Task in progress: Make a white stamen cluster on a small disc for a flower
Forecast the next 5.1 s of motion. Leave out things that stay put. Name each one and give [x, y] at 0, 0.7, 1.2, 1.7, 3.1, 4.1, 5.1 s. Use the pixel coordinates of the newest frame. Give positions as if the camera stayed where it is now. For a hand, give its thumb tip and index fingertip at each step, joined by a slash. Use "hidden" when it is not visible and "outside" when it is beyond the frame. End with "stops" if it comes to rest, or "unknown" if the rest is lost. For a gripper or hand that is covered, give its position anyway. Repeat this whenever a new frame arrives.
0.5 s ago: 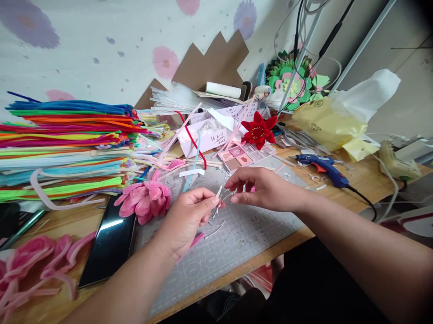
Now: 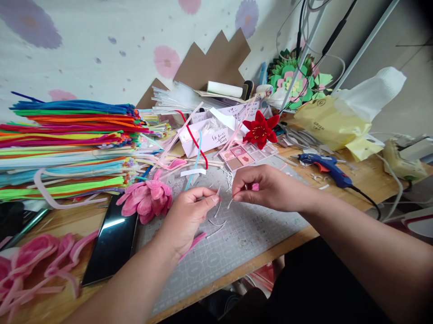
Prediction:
white stamen bunch: [218, 193] [223, 197] [201, 178] [199, 180] [206, 182] [216, 198] [211, 189]
left hand: [222, 197]/[220, 202] [227, 203]/[223, 210] [206, 183]/[203, 189] [203, 183]/[201, 189] [211, 188]/[208, 193] [220, 196]/[218, 199] [214, 191]/[212, 198]
right hand: [234, 199]/[237, 201] [224, 195]/[227, 198] [221, 179]/[216, 181] [218, 184]/[215, 187] [224, 194]/[219, 195] [221, 196]/[221, 198] [222, 208]/[216, 202]

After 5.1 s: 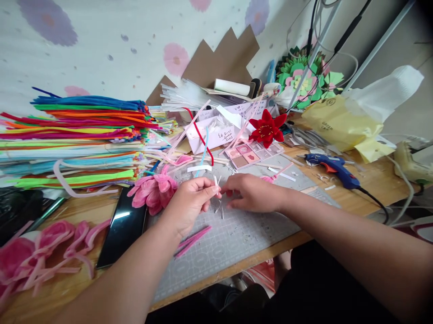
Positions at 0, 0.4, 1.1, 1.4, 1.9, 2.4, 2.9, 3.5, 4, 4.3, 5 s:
white stamen bunch: [217, 184] [212, 177] [224, 189] [224, 189] [221, 189] [221, 188] [229, 204] [226, 194] [226, 195] [231, 193] [261, 164]
small yellow-green disc: hidden hidden hidden hidden hidden hidden hidden [202, 205] [204, 200] [205, 196] [206, 189]
left hand: [220, 186]/[218, 193] [216, 183]/[213, 189] [229, 194]/[224, 196] [228, 196]/[223, 198] [225, 190]/[218, 191] [228, 196]/[222, 197] [232, 208]/[227, 208] [222, 186]/[224, 199] [227, 189]/[225, 201] [229, 195]/[224, 204] [218, 196]/[214, 177]
right hand: [227, 203]/[221, 197] [222, 195]/[224, 198] [215, 184]/[223, 184] [220, 178]/[228, 180] [217, 186]/[224, 189] [225, 182]/[219, 181] [230, 204]/[231, 210] [233, 192]/[233, 196] [232, 190]/[230, 192] [237, 186]/[236, 189] [260, 169]/[263, 175]

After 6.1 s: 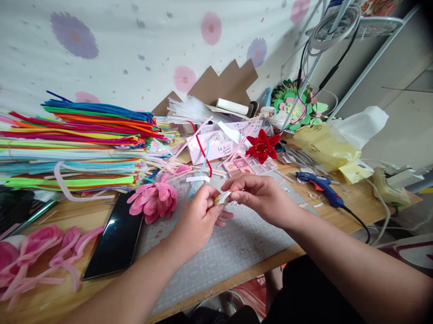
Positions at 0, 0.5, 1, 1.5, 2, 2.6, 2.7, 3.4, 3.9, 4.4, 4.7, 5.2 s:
white stamen bunch: [224, 197] [233, 200] [235, 208] [230, 206] [228, 206] [229, 207] [228, 208] [229, 210] [230, 199] [228, 203] [221, 207] [224, 210]
small yellow-green disc: [217, 201] [220, 199] [222, 193] [222, 193] [222, 191] [224, 193] [223, 193] [225, 194] [223, 201] [218, 193] stops
left hand: [228, 202]/[222, 200] [228, 206]/[224, 194] [220, 196]/[219, 189] [222, 200]/[218, 186] [220, 198]/[218, 204] [219, 195]/[215, 198] [220, 198]/[216, 199] [219, 198]/[218, 198] [220, 199]/[218, 199] [217, 194]/[212, 195] stops
right hand: [229, 195]/[233, 200] [238, 200]/[241, 204] [241, 210]/[243, 213] [235, 208]/[237, 211] [235, 208]/[234, 211] [236, 209]/[233, 212] [235, 210]/[231, 213] [236, 211]/[233, 215] [235, 199]/[236, 204] [234, 204]/[234, 207] [228, 208]/[227, 212] [230, 210]/[229, 214]

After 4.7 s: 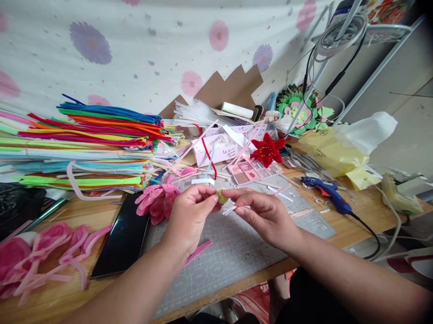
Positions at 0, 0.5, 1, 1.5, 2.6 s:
white stamen bunch: [229, 210] [231, 213] [238, 204] [239, 214] [239, 206]
small yellow-green disc: [222, 196] [223, 197] [230, 200] [228, 209] [228, 203]
left hand: [221, 196]/[218, 194] [220, 196]/[217, 195] [226, 202]/[227, 200] [227, 208]/[221, 203] [227, 199]/[224, 204]
right hand: [235, 211]/[234, 214] [237, 213]/[236, 217] [243, 204]/[244, 210] [245, 213]/[247, 220] [246, 204]/[245, 209]

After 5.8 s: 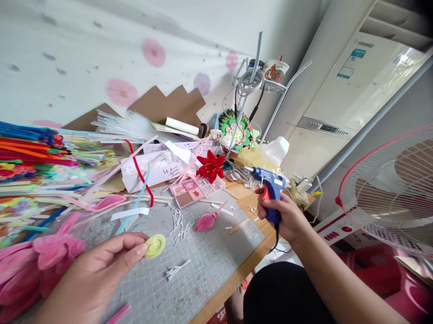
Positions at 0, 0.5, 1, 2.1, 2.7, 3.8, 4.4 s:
blue hot glue gun: [271, 186] [233, 262] [224, 250] [223, 228] [223, 235] [223, 229] [221, 238]
left hand: [151, 237]/[147, 244] [147, 243]/[150, 249] [149, 247]/[152, 255] [149, 246]/[151, 255] [149, 246]/[150, 255] [148, 245]/[149, 252] [149, 246]/[150, 252]
right hand: [264, 201]/[259, 195] [226, 257]/[216, 248] [204, 262]/[210, 267] [211, 257]/[217, 258] [207, 259]/[210, 256] [210, 259]/[218, 257] [204, 263]/[204, 253]

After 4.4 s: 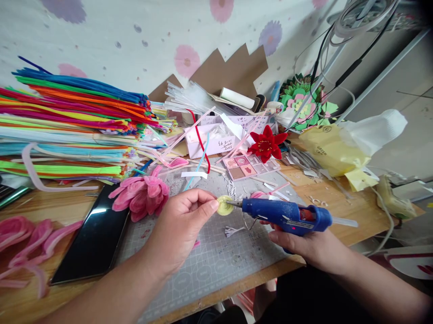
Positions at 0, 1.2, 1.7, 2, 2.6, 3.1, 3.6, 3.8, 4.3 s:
small yellow-green disc: [225, 205] [224, 206] [224, 206] [226, 207] [225, 208] [225, 208] [215, 196] [212, 191] [217, 196]
blue hot glue gun: [287, 216] [292, 223] [290, 226] [289, 233] [293, 231] [294, 227] [380, 183] [354, 183] [338, 187]
right hand: [268, 233]/[267, 224] [274, 234]/[280, 247] [273, 232]/[285, 245] [272, 238]/[281, 248] [275, 237]/[275, 242] [278, 234]/[275, 237] [348, 187]/[350, 189] [337, 182]/[344, 192] [302, 204]/[298, 202]

